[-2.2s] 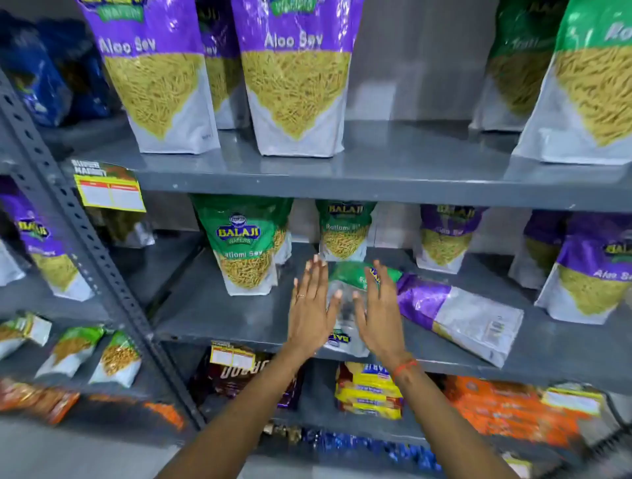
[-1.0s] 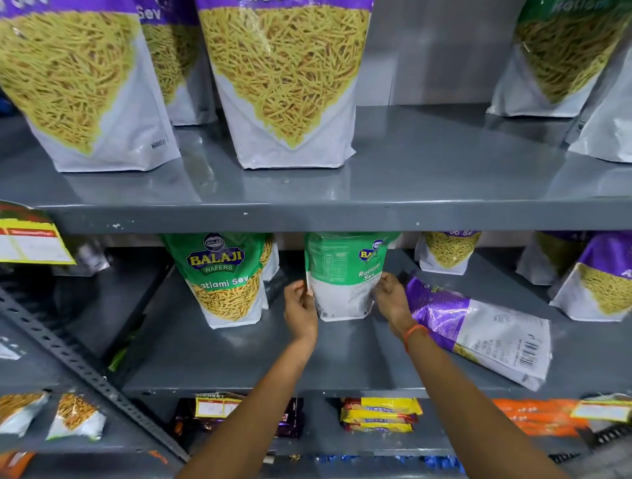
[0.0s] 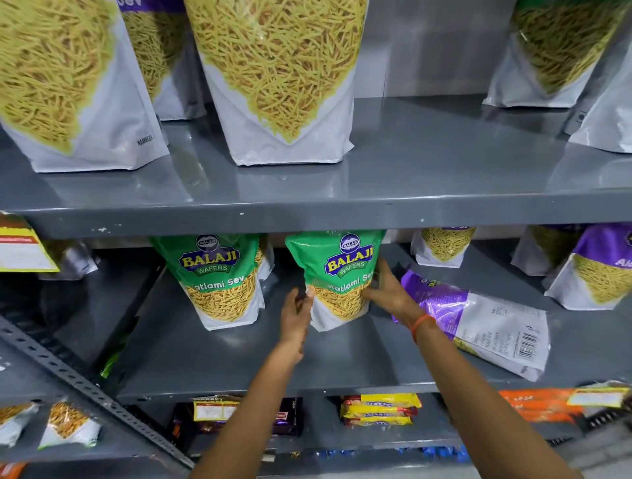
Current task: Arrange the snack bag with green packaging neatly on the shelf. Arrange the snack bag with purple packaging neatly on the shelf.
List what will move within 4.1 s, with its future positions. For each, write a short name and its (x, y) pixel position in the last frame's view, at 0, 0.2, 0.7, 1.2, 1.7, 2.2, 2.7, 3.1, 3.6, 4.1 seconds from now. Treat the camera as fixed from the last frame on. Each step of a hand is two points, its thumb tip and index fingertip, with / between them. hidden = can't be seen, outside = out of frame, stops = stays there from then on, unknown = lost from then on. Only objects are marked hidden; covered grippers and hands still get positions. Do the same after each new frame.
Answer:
purple Balaji Aloo Sev bag: (476, 323) (476, 323) (476, 323) (465, 319) (480, 278) (480, 265) (473, 271) (472, 273) (483, 266) (483, 266)
left hand: (312, 291)/(308, 287) (312, 293)/(318, 294) (392, 320)/(357, 293) (458, 326)/(455, 339) (461, 281)/(467, 277) (509, 293)/(473, 279) (471, 291)/(464, 274) (464, 298)/(449, 275) (537, 289)/(508, 255) (590, 299)/(565, 278)
right hand: (363, 299)/(366, 264) (362, 307)/(375, 279) (410, 290)/(416, 257) (498, 294)/(495, 306) (515, 270)/(515, 269) (510, 304)/(499, 288) (498, 302)/(517, 274) (486, 308)/(500, 279) (552, 285)/(575, 252) (624, 300)/(624, 276)

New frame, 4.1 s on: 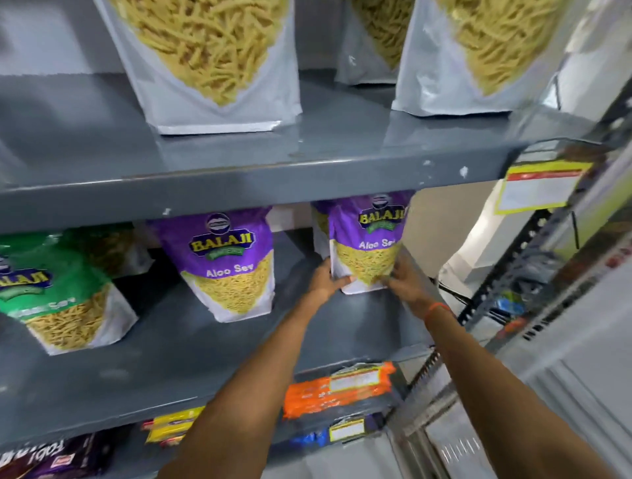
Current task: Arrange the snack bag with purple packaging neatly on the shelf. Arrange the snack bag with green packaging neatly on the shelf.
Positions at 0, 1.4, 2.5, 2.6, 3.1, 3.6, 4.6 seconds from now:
green Balaji Ratlami Sev bag: (51, 294) (51, 294) (51, 294) (51, 294) (51, 294) (85, 314) (50, 344)
purple Balaji Aloo Sev bag: (224, 263) (224, 266) (273, 297) (267, 299) (280, 311) stops
purple Balaji Aloo Sev bag: (367, 242) (410, 286) stops
left hand: (352, 283)/(342, 263) (221, 300)/(196, 265) (240, 376)/(220, 336) (226, 369)/(199, 322) outside (35, 363)/(53, 359) (23, 430)/(24, 383)
right hand: (376, 281)/(384, 255) (263, 301)/(273, 254) (303, 355)/(300, 324) (298, 361)/(311, 324) (79, 336)/(121, 291) (114, 368)/(107, 348) (85, 370)/(83, 359)

